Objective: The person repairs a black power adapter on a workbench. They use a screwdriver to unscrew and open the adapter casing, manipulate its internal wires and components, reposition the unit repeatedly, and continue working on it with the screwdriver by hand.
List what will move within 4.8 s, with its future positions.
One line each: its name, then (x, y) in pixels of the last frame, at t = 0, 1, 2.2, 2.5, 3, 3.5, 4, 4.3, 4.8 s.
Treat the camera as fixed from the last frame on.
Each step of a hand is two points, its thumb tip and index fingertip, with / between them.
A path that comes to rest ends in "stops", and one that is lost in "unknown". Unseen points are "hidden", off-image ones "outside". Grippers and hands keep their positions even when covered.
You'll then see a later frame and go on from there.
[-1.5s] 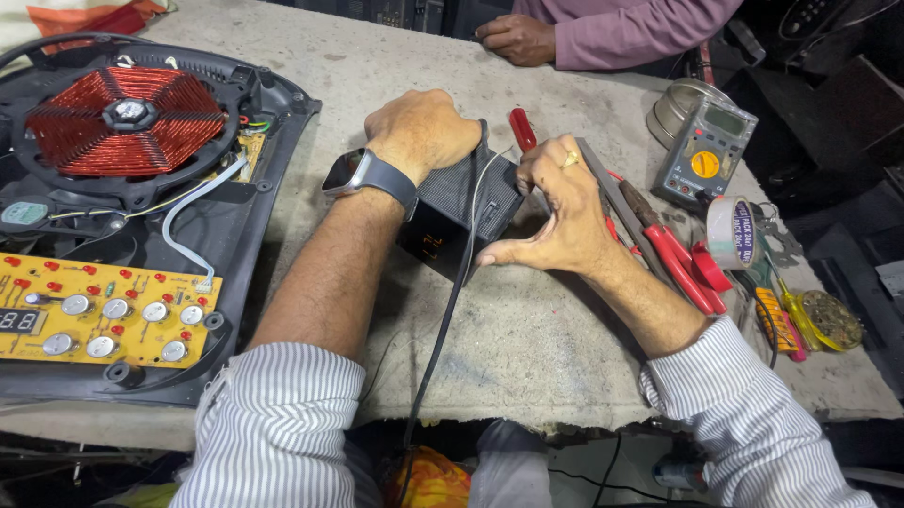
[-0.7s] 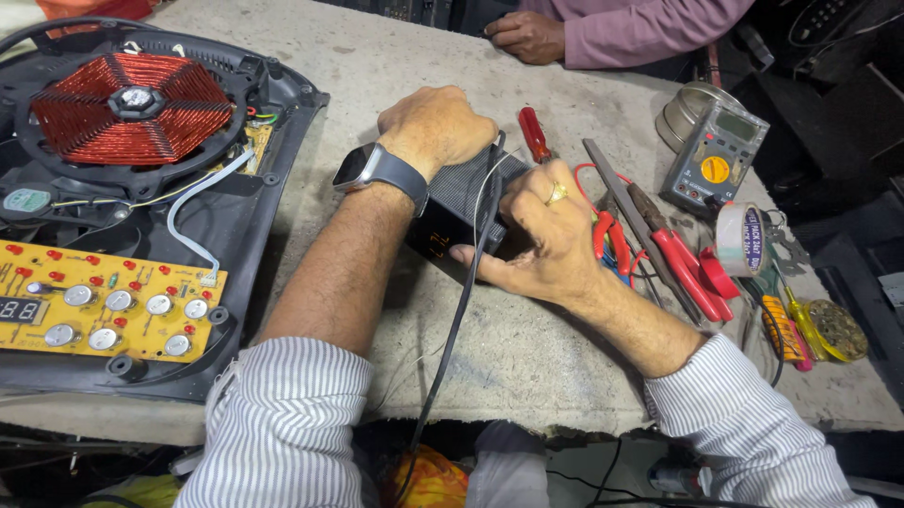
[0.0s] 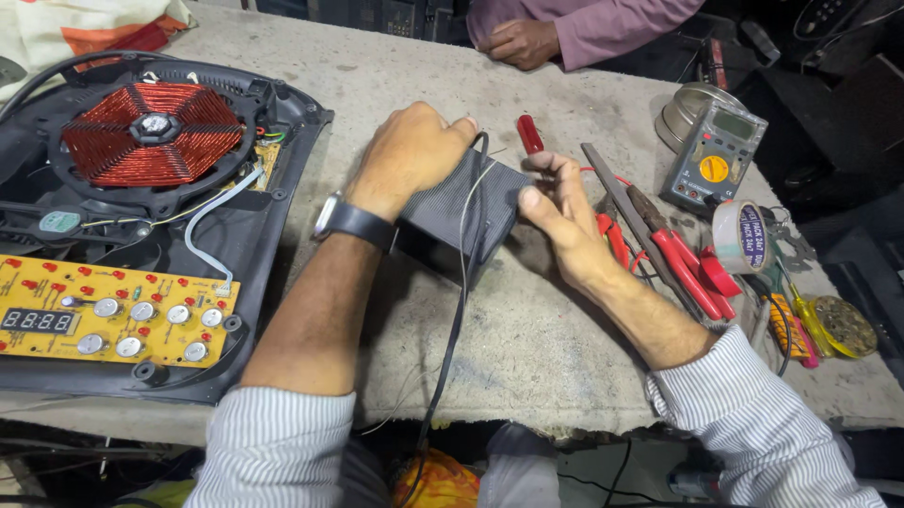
black box-shaped power adapter: (462, 214) (448, 211) (457, 195) stops
left hand: (471, 125)/(438, 152) (436, 266)/(433, 120) (452, 224)/(482, 167) (463, 233)/(477, 183) (466, 241)/(476, 192) (458, 244)/(474, 208) (459, 239)/(478, 199) (458, 232)/(476, 186) (455, 227)/(472, 180)
right hand: (526, 195)/(532, 156) (472, 278)/(510, 164) (487, 237)/(513, 143) (489, 239)/(509, 144) (490, 238)/(524, 134) (485, 249)/(543, 119) (492, 244)/(531, 123) (489, 237)/(527, 128) (494, 237)/(516, 134)

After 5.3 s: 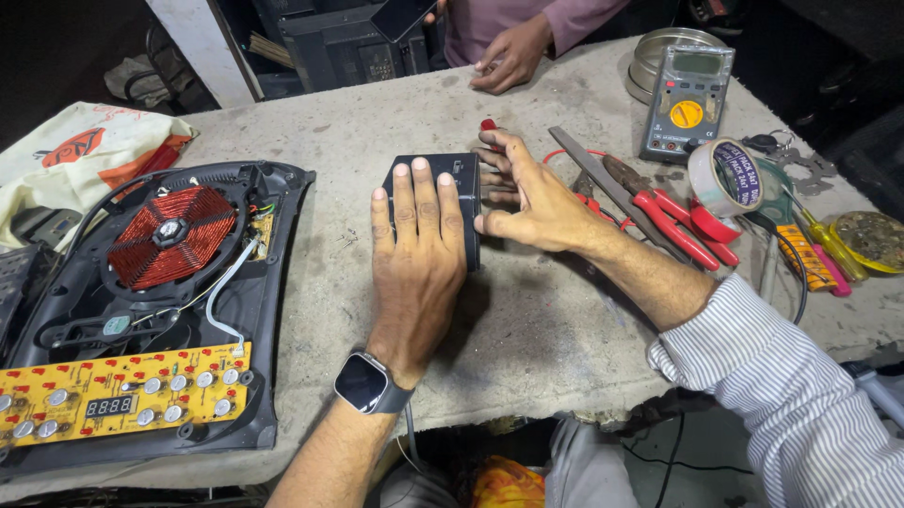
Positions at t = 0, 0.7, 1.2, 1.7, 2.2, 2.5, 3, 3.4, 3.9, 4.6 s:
black box-shaped power adapter: (432, 212) (389, 214) (381, 214) (378, 213) (376, 218) (384, 214) (392, 216) (402, 206) stops
small yellow-handled screwdriver: (823, 236) (823, 236) (823, 236) (823, 236) (823, 236) (833, 207) (849, 163) (522, 275) (459, 250) (538, 288)
large tape roll with purple printed core: (726, 178) (726, 178) (726, 178) (726, 178) (717, 166) (640, 175) stops
left hand: (448, 234)/(443, 179) (407, 223)/(403, 175) (387, 241)/(402, 196) (417, 274)/(402, 198) (415, 268)/(397, 196) (416, 272)/(395, 190) (430, 263)/(406, 177) (452, 255)/(399, 174) (457, 248)/(400, 175) (449, 252)/(388, 172)
right hand: (480, 223)/(482, 131) (590, 101)/(595, 103) (708, 164)/(711, 154) (817, 269)/(832, 268) (677, 208)/(681, 185) (770, 192)/(778, 174) (831, 175)/(845, 160) (509, 275)/(497, 238) (463, 252)/(449, 222) (528, 296)/(514, 258)

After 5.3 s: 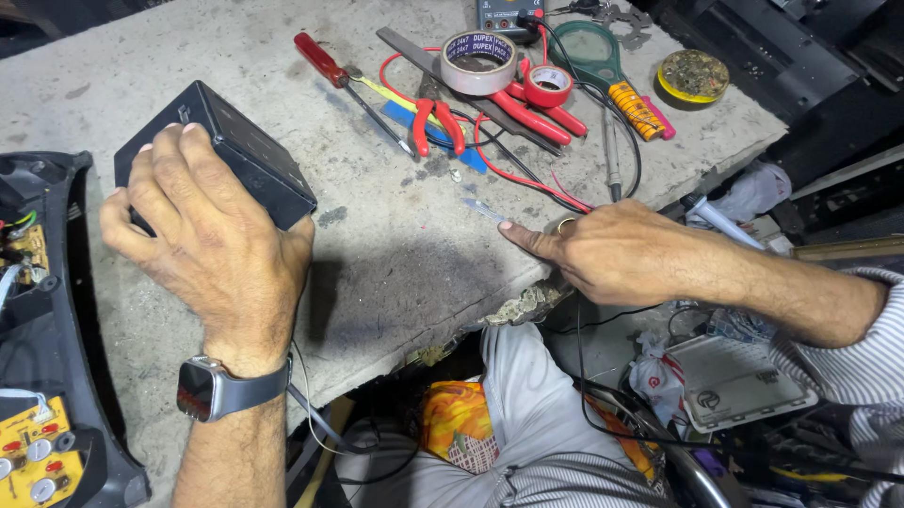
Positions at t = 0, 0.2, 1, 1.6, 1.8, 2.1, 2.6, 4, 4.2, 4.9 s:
black box-shaped power adapter: (215, 164) (212, 163) (227, 170) (232, 170) (234, 168) (237, 166) (235, 166) (251, 198) (251, 204) (217, 183)
small yellow-handled screwdriver: hidden hidden (590, 260) (323, 188) (322, 190) (322, 187) (335, 236) (409, 207) (407, 212) (349, 240)
left hand: (304, 216)/(191, 142) (293, 211)/(179, 139) (306, 189)/(189, 120) (317, 215)/(226, 130) (318, 220)/(232, 131) (296, 192)/(241, 131) (288, 181)/(243, 128) (320, 245)/(242, 145) (327, 254)/(234, 146) (261, 191)/(139, 122)
right hand: (574, 268)/(509, 217) (560, 265)/(510, 220) (572, 289)/(545, 247) (331, 200)/(311, 167) (332, 197)/(314, 167) (335, 196)/(340, 192) (313, 180)/(300, 197) (415, 225)/(406, 201) (414, 227)/(399, 200) (380, 255)/(354, 230)

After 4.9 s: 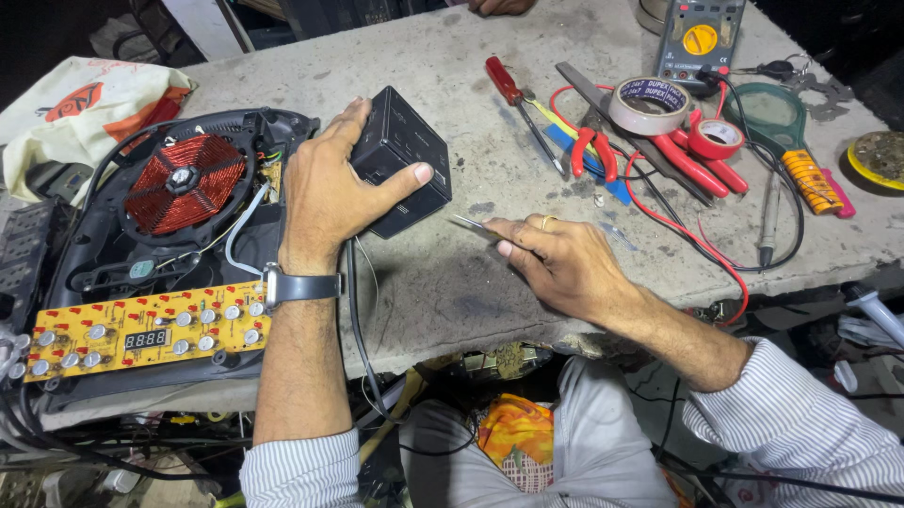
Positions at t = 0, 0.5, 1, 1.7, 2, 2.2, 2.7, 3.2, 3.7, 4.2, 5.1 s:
black box-shaped power adapter: (400, 161) (405, 157) (415, 158) (418, 158) (428, 154) (419, 152) (426, 146) (406, 143) (402, 140) (409, 149) (410, 150)
small yellow-handled screwdriver: (487, 231) (481, 200) (479, 190) (485, 205) (490, 208) (499, 201) (513, 198) (479, 200) (475, 194) (472, 209) (482, 185)
left hand: (429, 174)/(361, 104) (438, 155)/(357, 104) (458, 168)/(370, 102) (459, 173)/(382, 100) (467, 165)/(404, 107) (382, 112)/(335, 62) (462, 199)/(350, 102) (430, 198)/(370, 126) (430, 192)/(375, 123) (439, 203)/(383, 103) (434, 213)/(384, 102)
right hand: (504, 253)/(489, 225) (499, 230)/(488, 201) (502, 232)/(493, 193) (499, 223)/(485, 200) (492, 220)/(488, 199) (504, 213)/(497, 192) (516, 212)/(502, 194) (467, 210)/(470, 189) (457, 196)/(459, 167) (449, 210)/(451, 200) (479, 203)/(469, 171)

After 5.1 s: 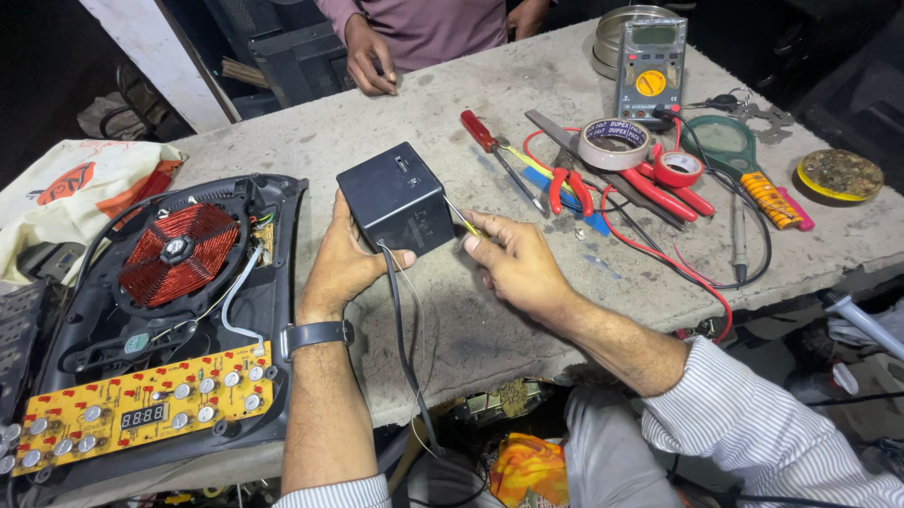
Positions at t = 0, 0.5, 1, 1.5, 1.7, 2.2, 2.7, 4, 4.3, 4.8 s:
black box-shaped power adapter: (397, 202) (393, 206) (391, 207) (386, 200) (387, 200) (390, 204) (391, 205) (415, 237) (431, 229) (459, 223)
small yellow-handled screwdriver: (469, 227) (464, 209) (449, 234) (439, 228) (437, 228) (459, 222) (450, 227) (492, 260) (493, 250) (540, 234)
left hand: (425, 258)/(369, 159) (414, 264)/(361, 166) (413, 263)/(358, 183) (410, 262)/(344, 200) (415, 260)/(349, 194) (414, 265)/(357, 184) (414, 266)/(358, 177) (421, 248)/(368, 182) (435, 208)/(369, 171) (459, 188)/(395, 178)
right hand: (467, 245)/(455, 215) (485, 221)/(459, 206) (452, 258)/(449, 213) (427, 237)/(444, 198) (424, 239)/(443, 206) (455, 233)/(449, 210) (455, 233)/(437, 227) (482, 274)/(471, 235) (495, 271)/(486, 238) (513, 244)/(533, 197)

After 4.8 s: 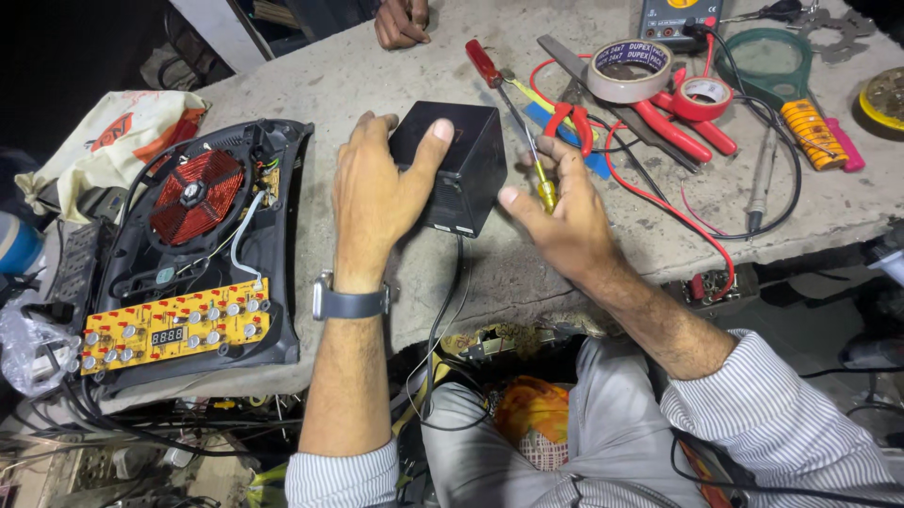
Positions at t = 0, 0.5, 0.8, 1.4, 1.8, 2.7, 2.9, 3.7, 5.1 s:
black box-shaped power adapter: (449, 167) (444, 184) (442, 205) (438, 211) (436, 210) (431, 211) (429, 211) (440, 214) (455, 218)
small yellow-handled screwdriver: (542, 178) (543, 173) (522, 182) (515, 222) (507, 222) (489, 202) (481, 188) hidden (519, 205)
left hand: (448, 128)/(391, 119) (449, 176)/(415, 121) (426, 200)/(419, 137) (422, 207)/(434, 135) (441, 205)/(438, 136) (430, 208)/(439, 138) (434, 210)/(440, 135) (442, 229)/(438, 129) (459, 245)/(403, 152)
right hand: (510, 188)/(538, 137) (537, 192)/(540, 161) (527, 201)/(519, 172) (529, 236)/(509, 201) (516, 238)/(503, 201) (510, 236)/(494, 194) (501, 230)/(485, 183) (497, 220)/(484, 170) (526, 220)/(506, 185)

